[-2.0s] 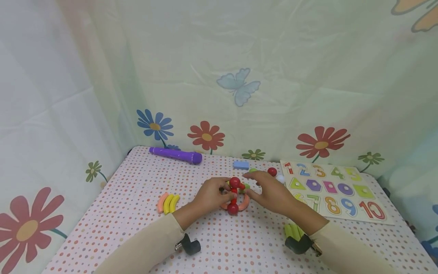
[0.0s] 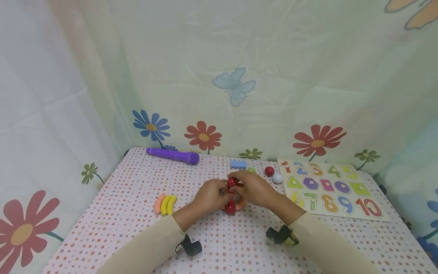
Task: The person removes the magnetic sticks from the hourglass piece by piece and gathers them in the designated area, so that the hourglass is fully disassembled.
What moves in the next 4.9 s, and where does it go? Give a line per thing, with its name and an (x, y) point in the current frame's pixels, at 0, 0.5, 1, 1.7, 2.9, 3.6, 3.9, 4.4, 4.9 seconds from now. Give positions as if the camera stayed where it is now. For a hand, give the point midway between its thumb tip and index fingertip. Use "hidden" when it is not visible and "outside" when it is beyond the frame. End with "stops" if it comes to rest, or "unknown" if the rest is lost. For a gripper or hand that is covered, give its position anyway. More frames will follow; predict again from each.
red magnetic ball: (232, 183) (232, 182) (232, 182) (232, 182) (234, 178) (259, 171) (262, 175) (261, 178) (261, 179)
left hand: (241, 198) (241, 198) (239, 196) (234, 186) stops
right hand: (239, 184) (240, 184) (240, 184) (239, 184) (241, 181) (267, 171) (271, 176) stops

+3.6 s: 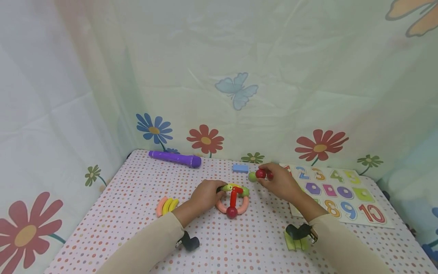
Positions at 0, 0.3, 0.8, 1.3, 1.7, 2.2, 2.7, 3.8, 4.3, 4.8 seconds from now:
red magnetic stick: (238, 190) (238, 190) (238, 190) (238, 190) (238, 190) (239, 190) (239, 189) (257, 180) (281, 192) (297, 205)
left hand: (236, 190) (236, 190) (236, 190) (236, 190) (234, 193) (236, 203) (235, 210) (235, 211) (234, 205) (233, 197)
right hand: (269, 175) (273, 180) (273, 182) (274, 181) (267, 183) (251, 192) (249, 193) (264, 181) (289, 193) (304, 207)

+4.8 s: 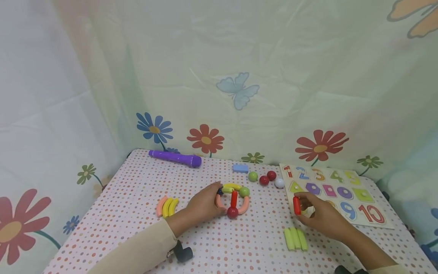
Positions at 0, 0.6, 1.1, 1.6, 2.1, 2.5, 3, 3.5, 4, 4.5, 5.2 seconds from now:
red magnetic stick: (297, 205) (308, 227) (308, 237) (308, 240) stops
red magnetic stick: (234, 199) (234, 199) (234, 199) (234, 199) (234, 199) (234, 199) (234, 199) (234, 199) (234, 198) (242, 198) (274, 210)
right hand: (304, 207) (314, 229) (313, 239) (313, 240) (294, 210) (266, 203) (249, 198) (243, 200) (243, 199) (250, 200) (282, 212)

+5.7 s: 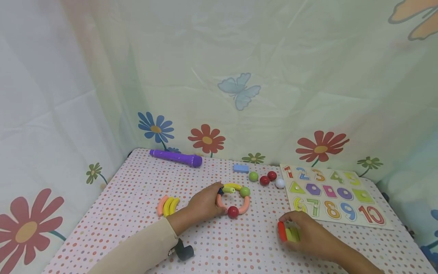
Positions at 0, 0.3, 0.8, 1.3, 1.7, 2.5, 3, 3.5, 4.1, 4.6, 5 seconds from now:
light green magnetic stick: (229, 190) (229, 190) (229, 190) (229, 190) (229, 190) (230, 190) (230, 190) (236, 188) (274, 192) (305, 205) (317, 216)
right hand: (290, 235) (291, 239) (291, 242) (273, 208) (249, 195) (241, 193) (242, 192) (249, 189) (287, 193) (316, 203) (329, 211)

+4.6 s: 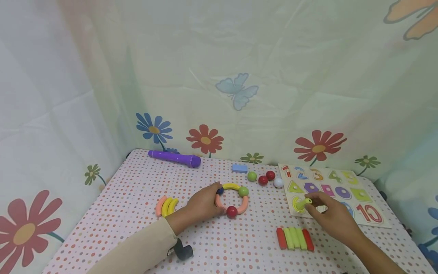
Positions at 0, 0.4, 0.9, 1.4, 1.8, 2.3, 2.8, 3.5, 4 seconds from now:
light green magnetic stick: (303, 204) (315, 216) (318, 233) (315, 240) (315, 241) (315, 242) (317, 242) (317, 242) hidden
right hand: (314, 202) (327, 211) (325, 224) (319, 232) (317, 232) (316, 232) (317, 224) (271, 197) (247, 196)

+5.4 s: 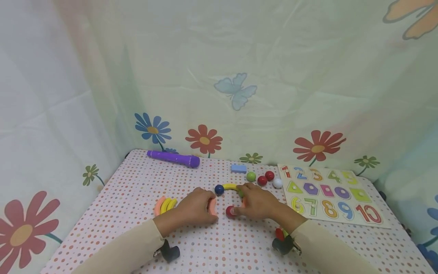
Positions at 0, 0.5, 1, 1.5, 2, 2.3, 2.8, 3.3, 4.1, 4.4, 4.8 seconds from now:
pink curved magnetic stick: (212, 206) (199, 201) (182, 198) (165, 198) (154, 200) stops
left hand: (226, 209) (211, 203) (195, 200) (178, 200) (167, 202) (165, 204) (166, 206) (176, 193) (225, 190) (232, 190) (234, 190)

